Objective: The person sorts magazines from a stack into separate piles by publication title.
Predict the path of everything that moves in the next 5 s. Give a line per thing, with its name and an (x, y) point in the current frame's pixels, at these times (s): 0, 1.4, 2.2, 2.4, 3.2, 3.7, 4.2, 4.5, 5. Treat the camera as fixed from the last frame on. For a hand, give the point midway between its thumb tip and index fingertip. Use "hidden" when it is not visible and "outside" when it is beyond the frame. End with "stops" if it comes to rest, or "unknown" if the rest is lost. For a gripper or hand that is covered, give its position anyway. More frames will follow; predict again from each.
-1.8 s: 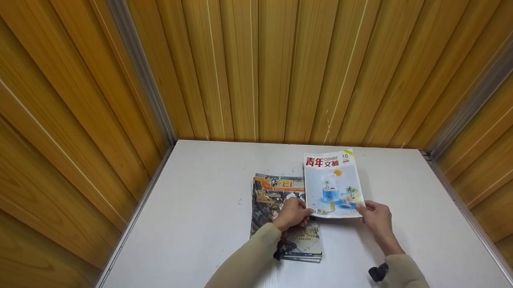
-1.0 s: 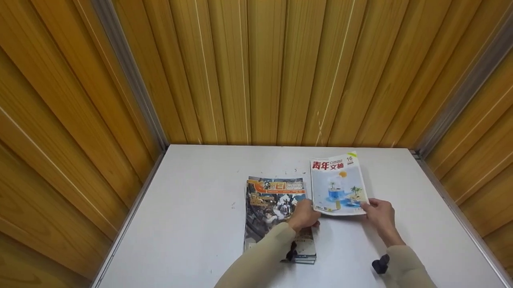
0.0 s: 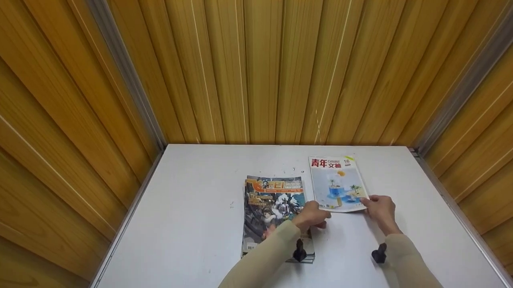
fantasy magazine with orange title: (277, 214) (277, 214) (277, 214) (277, 214) (277, 214) (277, 214) (278, 213) (278, 210) (276, 204)
left hand: (332, 217) (327, 210) (283, 213) (271, 217) (250, 238) (253, 238) (257, 240) (257, 236) (253, 231)
right hand: (371, 201) (369, 205) (334, 215) (325, 221) (310, 240) (311, 241) (309, 242) (309, 238) (310, 232)

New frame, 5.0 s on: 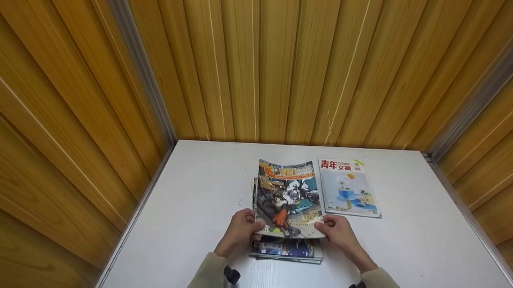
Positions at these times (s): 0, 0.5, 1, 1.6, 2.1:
fantasy magazine with orange title: (288, 199) (288, 184) (286, 173) stops
left hand: (265, 225) (266, 210) (266, 195) stops
right hand: (321, 228) (319, 212) (317, 198) stops

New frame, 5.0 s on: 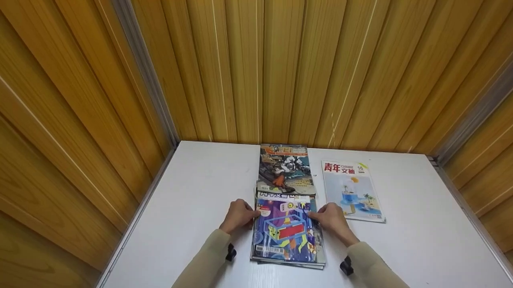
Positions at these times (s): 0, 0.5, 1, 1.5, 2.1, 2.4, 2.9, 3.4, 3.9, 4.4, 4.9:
purple illustrated magazine: (285, 224) (284, 224) (284, 226) (284, 226) (289, 227) (290, 229) (292, 232) (291, 229) (279, 222) (265, 210) (248, 197)
left hand: (261, 217) (261, 221) (262, 224) (263, 235) (270, 244) (273, 250) (274, 253) (269, 250) (258, 245) (243, 234) (228, 219)
right hand: (317, 218) (318, 223) (317, 227) (317, 241) (321, 242) (323, 243) (325, 251) (323, 250) (311, 243) (295, 232) (276, 216)

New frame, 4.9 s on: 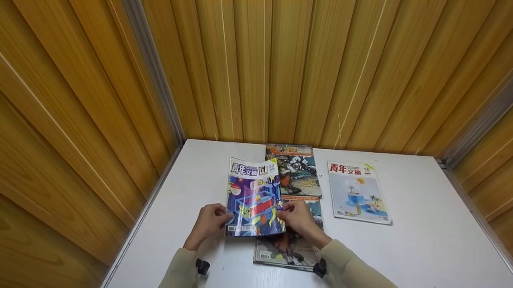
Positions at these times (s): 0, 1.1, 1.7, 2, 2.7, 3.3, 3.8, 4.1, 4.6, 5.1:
purple illustrated magazine: (254, 197) (237, 179) (230, 179) stops
left hand: (235, 218) (217, 197) (211, 194) (210, 194) (208, 192) (214, 186) (235, 187) (242, 193) (252, 207) (256, 227)
right hand: (282, 216) (262, 199) (255, 197) (253, 197) (253, 196) (260, 199) (274, 195) (288, 200) (313, 219) (328, 238)

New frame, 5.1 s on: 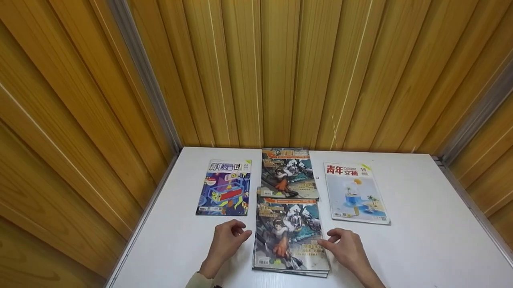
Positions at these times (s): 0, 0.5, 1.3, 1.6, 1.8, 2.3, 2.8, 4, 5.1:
fantasy magazine with orange title: (289, 229) (289, 229) (289, 228) (290, 229) (289, 229) (291, 233) (292, 235) (289, 207) (287, 182)
left hand: (253, 232) (256, 246) (261, 253) (262, 255) (264, 255) (268, 261) (268, 264) (267, 237) (267, 208)
right hand: (327, 241) (326, 256) (325, 257) (326, 258) (326, 258) (325, 263) (329, 267) (325, 239) (317, 210)

